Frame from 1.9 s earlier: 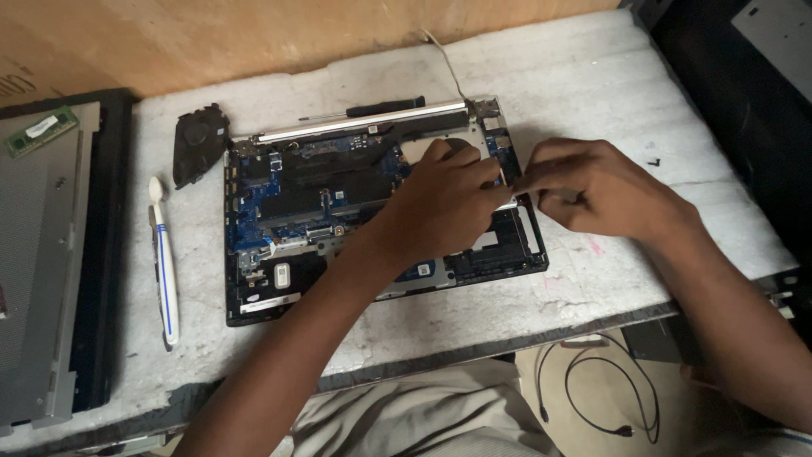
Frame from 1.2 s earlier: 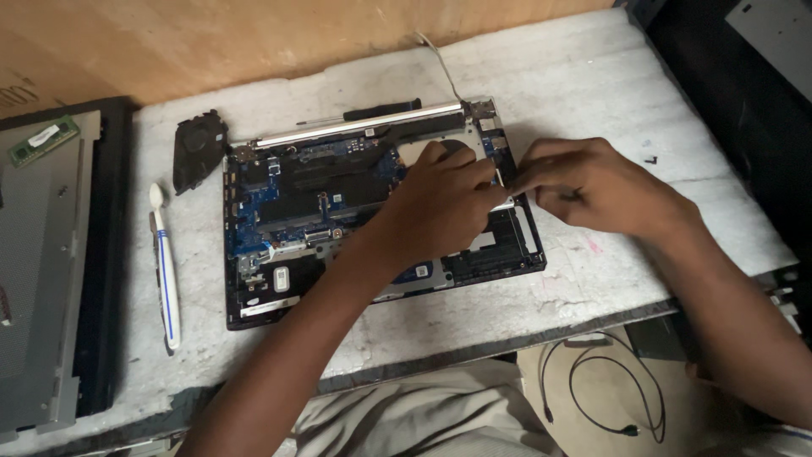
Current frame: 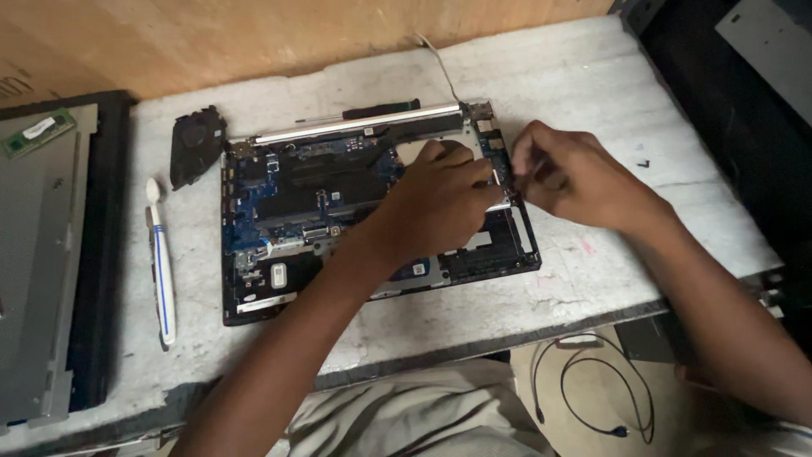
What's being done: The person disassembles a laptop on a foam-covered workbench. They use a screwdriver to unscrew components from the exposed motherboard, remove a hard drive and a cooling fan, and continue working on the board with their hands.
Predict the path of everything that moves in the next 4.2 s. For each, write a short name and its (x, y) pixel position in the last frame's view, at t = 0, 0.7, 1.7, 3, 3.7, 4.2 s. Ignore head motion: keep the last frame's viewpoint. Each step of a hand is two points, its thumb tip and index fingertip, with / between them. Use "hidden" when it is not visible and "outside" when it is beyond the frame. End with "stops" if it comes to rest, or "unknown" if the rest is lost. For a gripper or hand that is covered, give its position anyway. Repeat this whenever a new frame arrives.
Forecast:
thin black ribbon cable: hidden hidden (490, 197) (487, 203) (484, 200) (447, 194)
left hand: (475, 213)/(488, 206) (467, 215)/(488, 206) (467, 213)/(483, 205) (463, 214)/(481, 198) (459, 215)/(475, 202) (442, 213)/(453, 195)
right hand: (525, 186)/(522, 166) (524, 179)/(525, 160) (502, 192)/(512, 173) (516, 174)/(513, 161) (510, 182)/(505, 172) (469, 194)/(480, 189)

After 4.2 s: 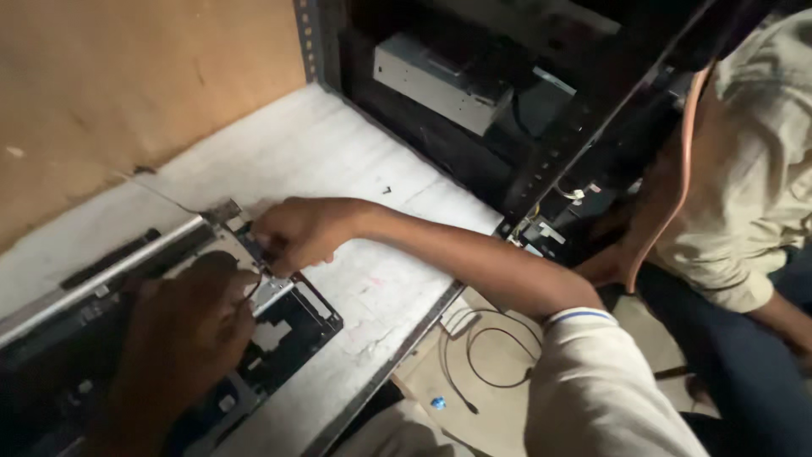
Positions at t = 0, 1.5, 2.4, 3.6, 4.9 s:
thin black ribbon cable: (255, 284) (301, 269) (302, 274) (306, 285) (277, 291)
left hand: (256, 307)/(257, 284) (281, 292)/(288, 269) (286, 303)/(294, 274) (303, 289)/(300, 279) (297, 291)/(279, 285)
right hand: (280, 271)/(290, 261) (308, 269)/(327, 258) (316, 263)/(334, 255) (344, 240)/(326, 241) (335, 245)/(311, 251)

